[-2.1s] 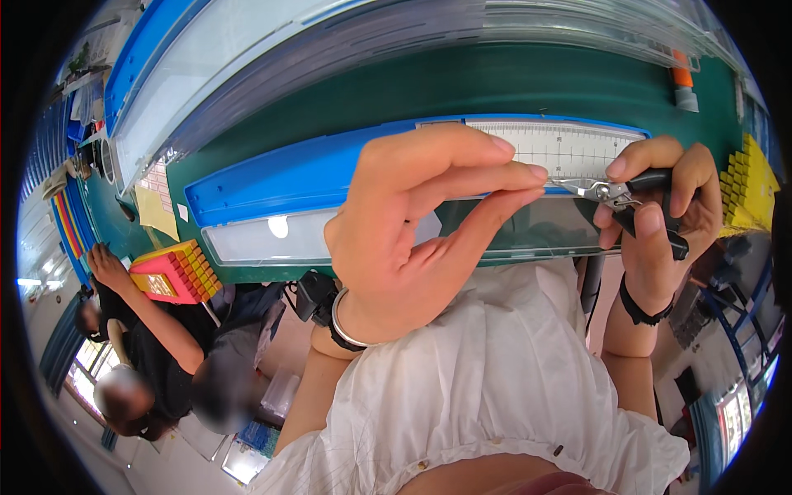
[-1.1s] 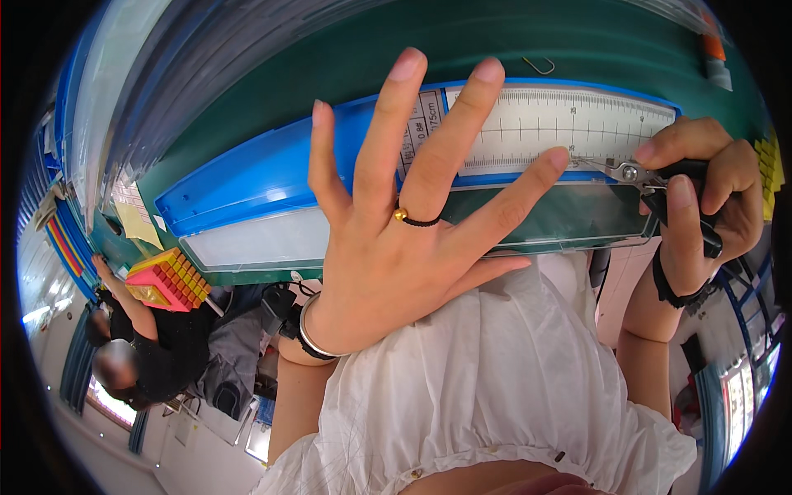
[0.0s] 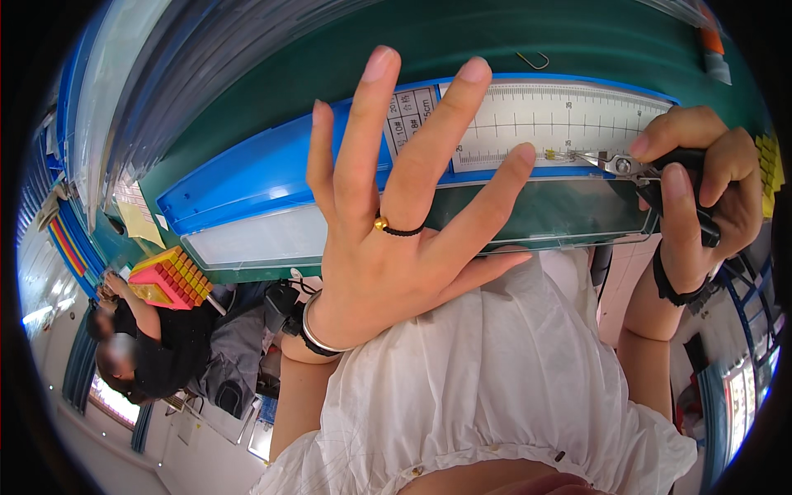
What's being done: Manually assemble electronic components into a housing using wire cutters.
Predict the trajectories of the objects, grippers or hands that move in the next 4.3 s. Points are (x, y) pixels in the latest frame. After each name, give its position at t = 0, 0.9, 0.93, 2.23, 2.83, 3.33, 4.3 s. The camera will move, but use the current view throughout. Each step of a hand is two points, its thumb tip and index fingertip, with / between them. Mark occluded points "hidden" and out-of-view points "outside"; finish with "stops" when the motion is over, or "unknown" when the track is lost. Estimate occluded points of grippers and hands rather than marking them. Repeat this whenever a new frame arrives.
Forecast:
black-handled cutting pliers: (629, 166) (698, 169) (699, 164) (676, 213) (684, 187) (678, 183) (677, 181)
small metal fishing hook: (533, 61) (533, 61) (533, 61) (610, 179) (620, 163) (616, 163) (609, 165)
left hand: (513, 251)/(514, 160) (456, 88)/(455, 63) (462, 90)/(461, 68) (574, 172)/(592, 176) (568, 272)/(590, 173) (569, 263)/(587, 171) (568, 260)/(573, 170)
right hand: (676, 158)/(706, 186) (719, 176)/(741, 194) (726, 171)/(745, 191) (738, 251)/(718, 213) (723, 205)/(733, 203) (718, 186)/(733, 204) (713, 185)/(734, 204)

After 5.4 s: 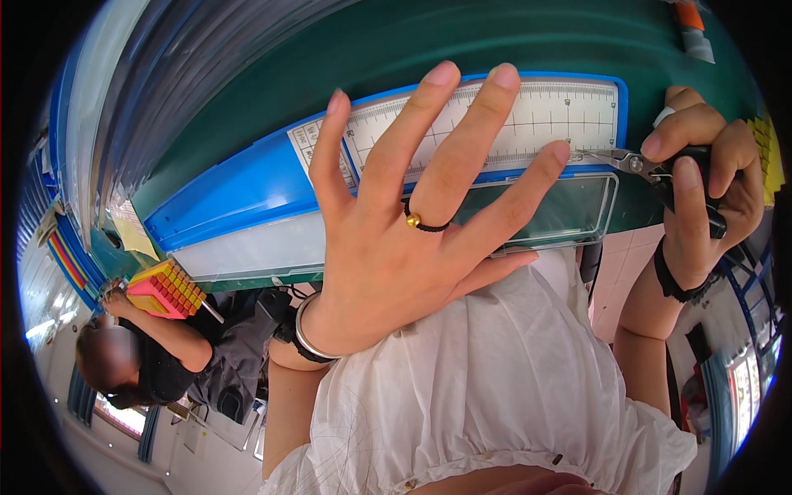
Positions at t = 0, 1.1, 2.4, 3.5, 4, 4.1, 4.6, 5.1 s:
black-handled cutting pliers: (640, 165) (639, 164) (639, 166) hidden hidden hidden (724, 379) (522, 452)
small metal fishing hook: (580, 153) (576, 154) (563, 153) hidden hidden hidden hidden hidden
left hand: (527, 251)/(543, 161) (528, 252)/(535, 163) (517, 243)/(514, 156) (493, 219)/(496, 149) (622, 413)/(688, 274) (589, 368)/(641, 243) (277, 433)/(307, 397) (161, 306)/(177, 300)
right hand: (680, 162)/(711, 183) (682, 161)/(712, 183) (679, 166)/(713, 174) (769, 199)/(773, 196) (689, 375)/(713, 371) (606, 449)/(624, 436) unknown

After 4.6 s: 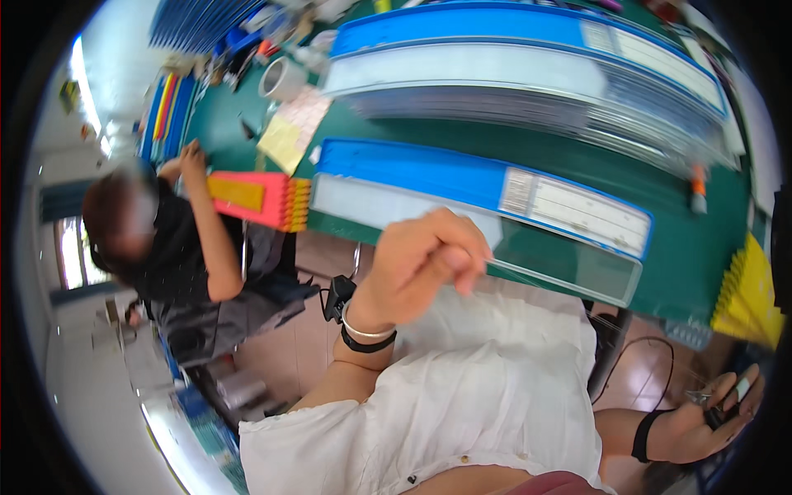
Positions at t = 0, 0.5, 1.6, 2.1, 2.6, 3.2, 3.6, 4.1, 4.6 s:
black-handled cutting pliers: (715, 415) (612, 321) hidden (595, 313) (585, 319) (559, 308) (560, 308) (566, 309) (568, 308)
left hand: (463, 249)/(468, 263) (304, 176)/(320, 187) (333, 164)/(360, 176) (341, 159)/(360, 158) (296, 150)/(299, 157) (321, 168)/(315, 156) (319, 169)/(315, 160) (320, 170)/(319, 158) (322, 171)/(315, 164)

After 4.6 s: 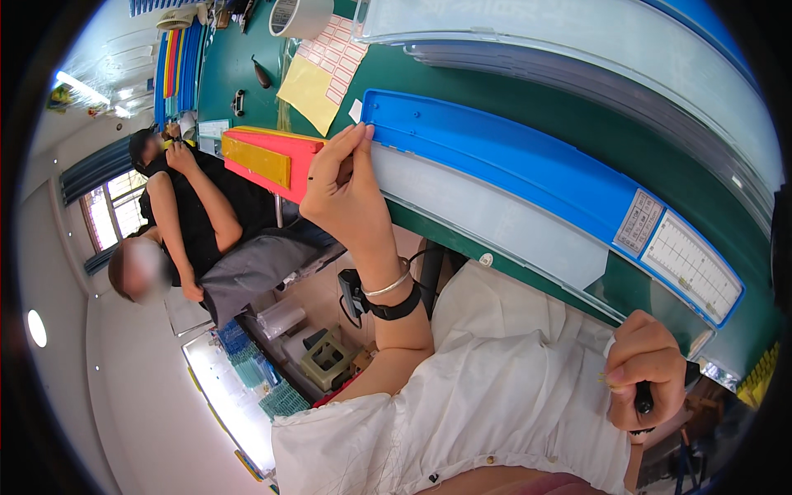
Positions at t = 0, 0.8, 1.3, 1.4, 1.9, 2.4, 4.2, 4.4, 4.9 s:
black-handled cutting pliers: (643, 396) (647, 396) (645, 394) (645, 394) (612, 418) (756, 309) (716, 320) stops
small metal fishing hook: hidden hidden hidden hidden hidden (693, 261) (704, 295) (705, 298) (713, 293)
left hand: (366, 134)/(355, 125) (362, 129)/(346, 132) (361, 127)/(350, 141) (360, 128)/(349, 143) (384, 133)/(362, 121) (671, 253)/(693, 235) (626, 344)/(669, 286) (630, 344)/(668, 285) (630, 341)/(666, 279)
right hand: (594, 376)/(610, 376) (601, 377)/(615, 376) (597, 376)/(613, 374) (597, 376)/(613, 374) (587, 381)/(594, 371) (757, 272)/(761, 278) (733, 332)/(742, 350) stops

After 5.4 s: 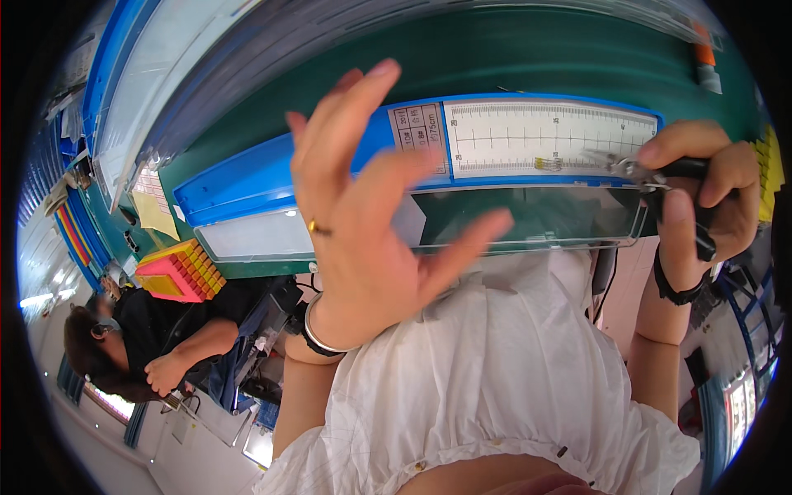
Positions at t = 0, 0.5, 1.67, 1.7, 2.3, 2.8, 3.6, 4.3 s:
black-handled cutting pliers: (634, 170) (699, 229) (678, 239) (678, 239) (680, 199) (670, 181) (663, 180) (688, 275)
small metal fishing hook: hidden hidden (638, 225) (637, 225) (656, 184) (625, 167) (623, 167) (617, 177)
left hand: (516, 262)/(480, 177) (591, 220)/(618, 216) (590, 219)/(602, 224) (591, 220)/(603, 225) (603, 256)/(626, 145) (562, 253)/(593, 170) (555, 254)/(585, 169) (532, 492)/(618, 398)
right hand: (674, 185)/(707, 193) (732, 259)/(745, 242) (709, 266)/(728, 243) (709, 264)/(727, 243) (725, 248)/(732, 220) (704, 187)/(724, 200) (694, 185)/(718, 199) (712, 303)/(728, 269)

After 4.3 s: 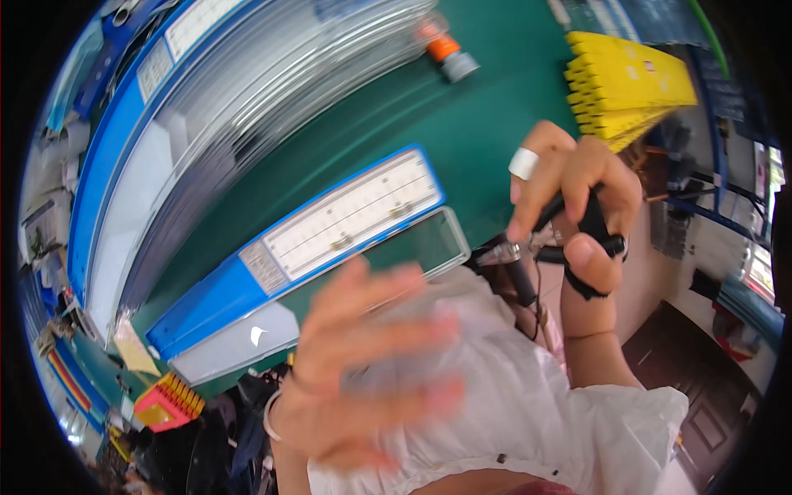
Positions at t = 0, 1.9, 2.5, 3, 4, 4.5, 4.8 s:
black-handled cutting pliers: (520, 249) hidden (374, 359) (348, 376) (364, 379) (370, 380) (364, 378)
left hand: (392, 487)/(438, 391) (204, 378)/(197, 363) (161, 352)/(159, 352) (164, 342)/(156, 343) (163, 345)/(159, 362) (165, 345)/(166, 365) (161, 345)/(156, 358)

